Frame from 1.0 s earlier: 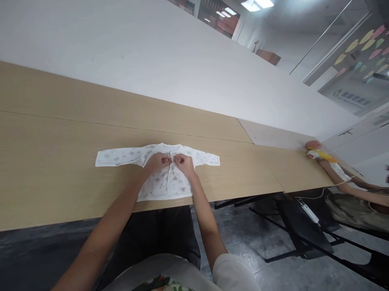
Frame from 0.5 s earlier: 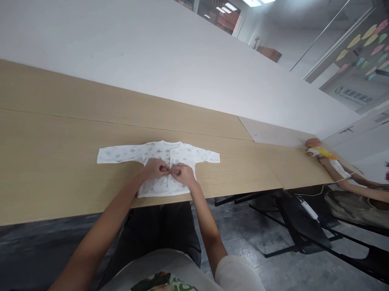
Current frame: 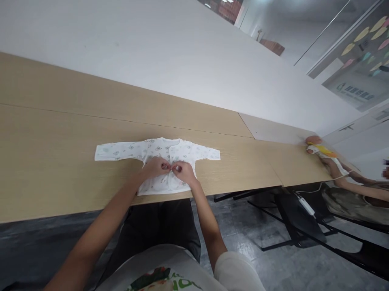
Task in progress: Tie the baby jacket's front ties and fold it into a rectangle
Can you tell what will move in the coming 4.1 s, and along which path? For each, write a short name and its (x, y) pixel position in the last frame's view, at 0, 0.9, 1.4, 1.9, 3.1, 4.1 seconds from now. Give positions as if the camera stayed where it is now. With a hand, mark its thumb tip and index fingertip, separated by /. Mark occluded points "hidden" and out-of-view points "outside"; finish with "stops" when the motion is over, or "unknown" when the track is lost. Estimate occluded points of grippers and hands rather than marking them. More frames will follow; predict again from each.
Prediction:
left hand: (168, 169)/(168, 171) (171, 166)/(171, 167) (163, 158)/(164, 153) (164, 157)/(164, 151) (170, 145)/(171, 148) (168, 145)/(169, 149)
right hand: (174, 169)/(171, 170) (171, 167)/(172, 165) (169, 168)/(167, 167) (173, 164)/(171, 163) (173, 147)/(170, 144) (171, 147)/(170, 144)

